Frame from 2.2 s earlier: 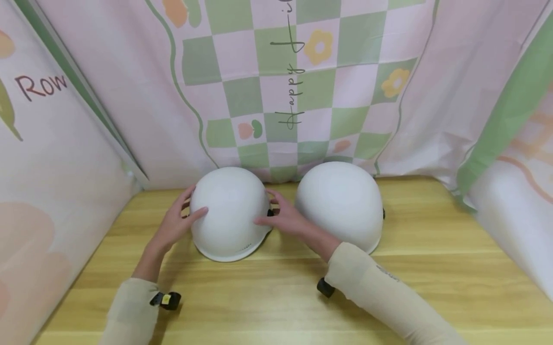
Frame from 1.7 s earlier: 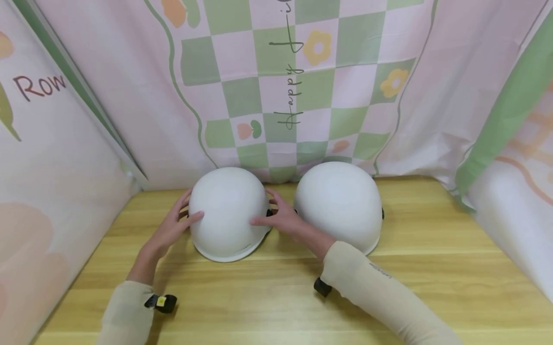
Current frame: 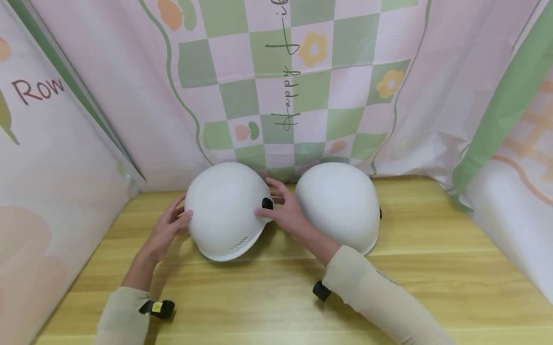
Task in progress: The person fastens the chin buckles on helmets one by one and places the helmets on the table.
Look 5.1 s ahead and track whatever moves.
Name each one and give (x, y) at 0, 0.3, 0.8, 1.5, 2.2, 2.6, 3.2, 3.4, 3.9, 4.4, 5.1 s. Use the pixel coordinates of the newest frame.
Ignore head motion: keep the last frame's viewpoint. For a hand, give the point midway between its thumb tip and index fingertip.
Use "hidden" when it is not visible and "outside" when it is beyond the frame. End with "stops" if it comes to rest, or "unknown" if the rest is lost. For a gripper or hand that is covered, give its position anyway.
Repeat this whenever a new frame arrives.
white helmet with black lining and chin strap: (228, 211) (227, 210) (225, 209) (223, 207) (221, 205) (218, 204) (214, 203) (214, 202) (218, 201) (216, 202) (212, 199)
left hand: (200, 202) (201, 200) (204, 197) (213, 198) (218, 196) (213, 194) (206, 192) (206, 192) (233, 196) (230, 193) (219, 185)
right hand: (273, 194) (275, 193) (274, 191) (273, 189) (269, 185) (266, 179) (261, 172) (261, 172) (264, 173) (261, 173) (271, 184)

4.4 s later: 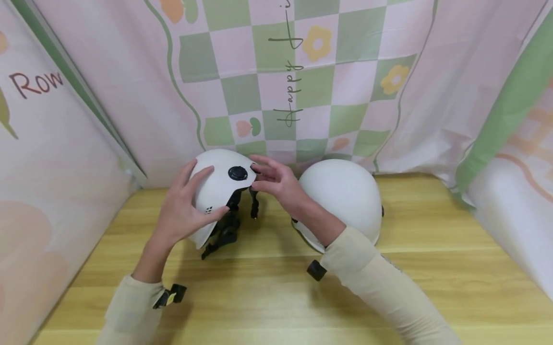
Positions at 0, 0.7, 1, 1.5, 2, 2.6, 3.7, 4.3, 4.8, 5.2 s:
white helmet with black lining and chin strap: (218, 198) (214, 195) (208, 197) (215, 199) (216, 200) (217, 204) (222, 206) (226, 209) stops
left hand: (232, 189) (221, 182) (206, 179) (198, 182) (199, 184) (188, 183) (200, 190) (205, 196) stops
right hand: (263, 170) (273, 181) (274, 188) (272, 206) (273, 204) (273, 196) (280, 189) (283, 187) stops

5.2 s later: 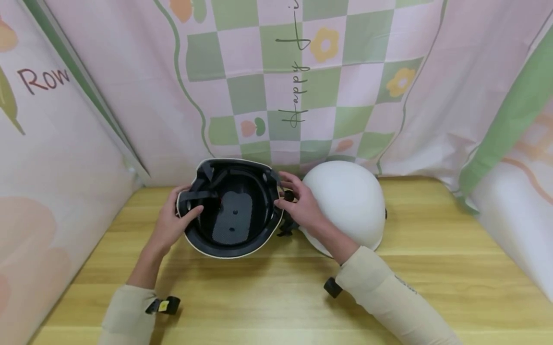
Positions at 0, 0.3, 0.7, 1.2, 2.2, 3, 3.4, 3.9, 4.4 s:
left hand: (209, 195) (203, 192) (200, 191) (200, 188) (213, 188) (223, 196) (223, 199) (220, 194) (221, 193)

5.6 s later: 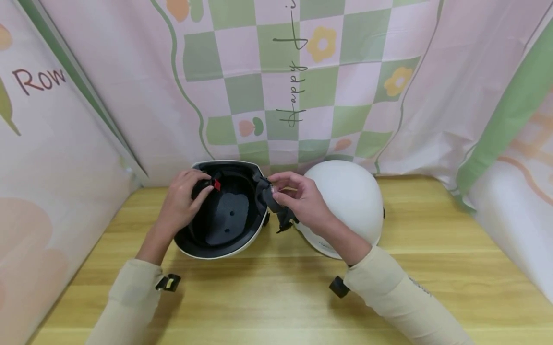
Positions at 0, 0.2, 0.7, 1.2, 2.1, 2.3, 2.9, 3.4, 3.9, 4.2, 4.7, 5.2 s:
right hand: (283, 187) (282, 185) (279, 190) (273, 202) (280, 202) (281, 201) (282, 199) (284, 199) (279, 207) (278, 210) (271, 208) (269, 203)

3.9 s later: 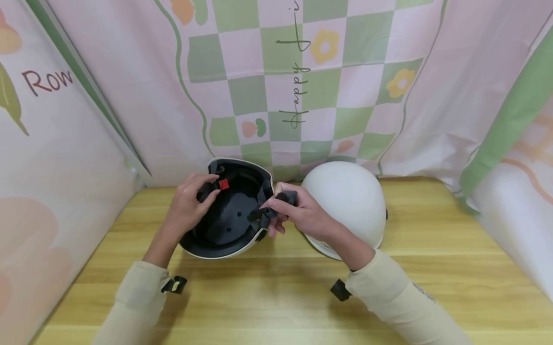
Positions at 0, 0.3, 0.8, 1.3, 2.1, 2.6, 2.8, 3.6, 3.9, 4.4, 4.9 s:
right hand: (282, 207) (280, 210) (274, 208) (272, 203) (256, 192) (250, 187) stops

